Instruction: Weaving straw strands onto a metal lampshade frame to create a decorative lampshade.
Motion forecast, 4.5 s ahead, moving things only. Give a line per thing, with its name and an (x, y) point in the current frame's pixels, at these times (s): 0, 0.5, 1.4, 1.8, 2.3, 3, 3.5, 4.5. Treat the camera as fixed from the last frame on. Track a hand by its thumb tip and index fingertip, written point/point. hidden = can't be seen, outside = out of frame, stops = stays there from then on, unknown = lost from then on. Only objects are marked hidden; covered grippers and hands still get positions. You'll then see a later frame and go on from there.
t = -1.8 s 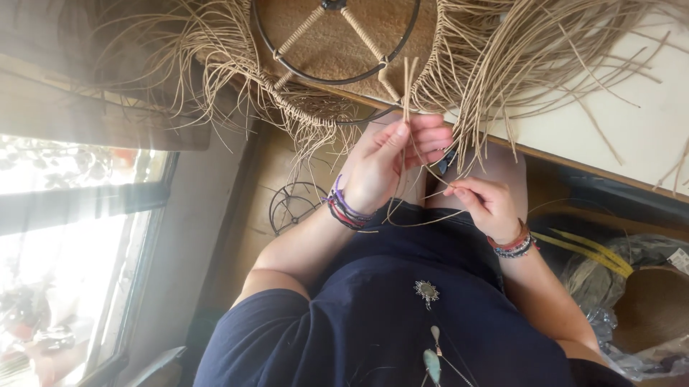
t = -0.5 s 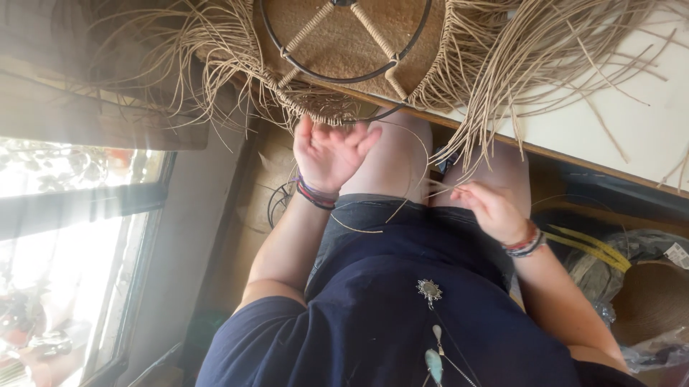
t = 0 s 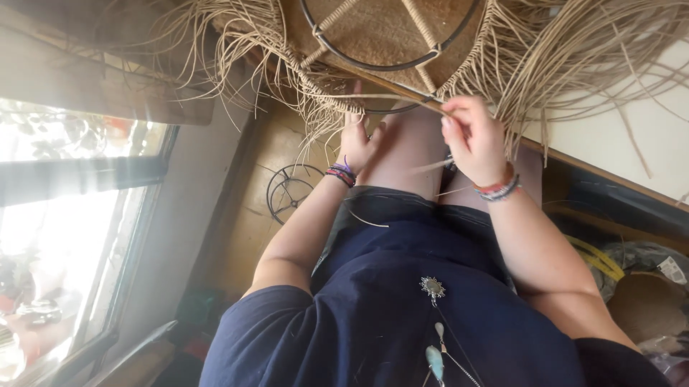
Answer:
tan straw strand: (433, 101) (397, 109) (424, 130) (399, 138) (398, 146) (389, 133) (391, 121) (369, 129)
left hand: (384, 125)/(363, 85) (396, 129)/(392, 120) (418, 103)/(418, 104) (369, 141)/(381, 121) (375, 198)/(370, 193) (371, 149)/(390, 145) (327, 53)/(333, 88) (341, 139)/(345, 169)
right hand: (448, 118)/(442, 109) (399, 112)/(401, 92) (432, 131)/(430, 116) (407, 142)/(401, 151) (403, 143)/(396, 155) (396, 143)/(389, 146) (401, 139)/(415, 151) (392, 126)/(392, 116)

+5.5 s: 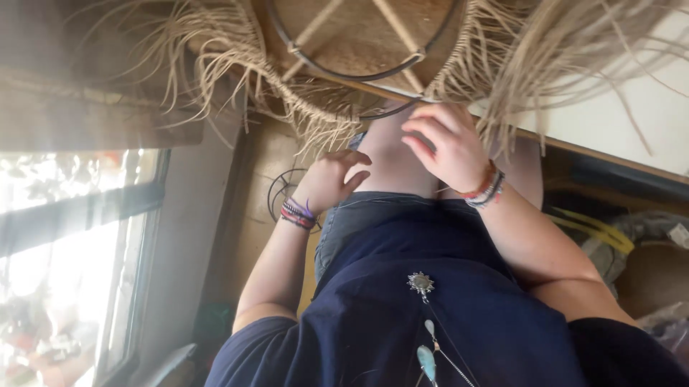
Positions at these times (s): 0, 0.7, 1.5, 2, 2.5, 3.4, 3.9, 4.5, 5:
tan straw strand: hidden hidden (579, 151) (577, 121) (562, 158) (482, 180) (463, 190) (467, 179) (404, 97)
left hand: (366, 173)/(370, 164) (493, 174)/(496, 172) (512, 131)/(512, 125) (491, 96)/(510, 103) (482, 82)/(493, 71) (459, 128)/(485, 132) (360, 86)/(380, 93) (325, 117)/(355, 118) (394, 146)/(376, 110)
right hand: (405, 136)/(407, 126) (569, 59)/(569, 58) (635, 42)/(628, 36) (569, 138)/(539, 151) (562, 172)/(543, 174) (489, 185)/(472, 191) (484, 209)/(474, 218) (486, 191)/(478, 198) (408, 104)/(403, 101)

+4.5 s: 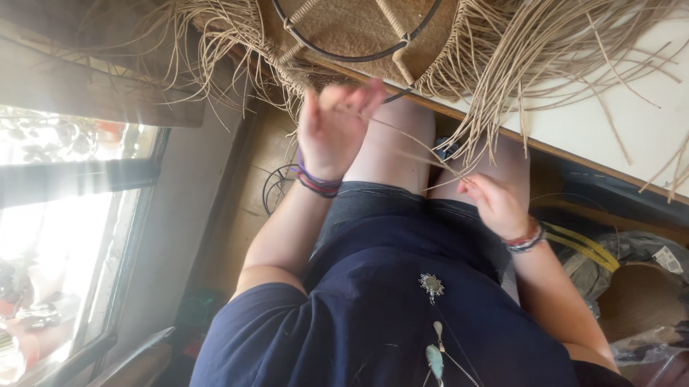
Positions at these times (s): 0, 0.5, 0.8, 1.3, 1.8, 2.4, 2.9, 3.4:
tan straw strand: (452, 172) (395, 85) (406, 99) (407, 120) (387, 121) (373, 129) (366, 116) (368, 112)
left hand: (315, 93)/(342, 94) (385, 136)/(369, 97) (389, 125)/(384, 128) (402, 110)/(404, 111) (329, 108)/(357, 87) (357, 159)/(356, 133) (314, 61)/(320, 85) (291, 47)/(300, 77)
right hand: (470, 185)/(462, 191) (398, 92)/(394, 88) (393, 116)/(406, 75) (411, 132)/(409, 124) (396, 130)/(396, 138) (378, 135)/(369, 138) (381, 128)/(378, 126) (381, 135)/(381, 135)

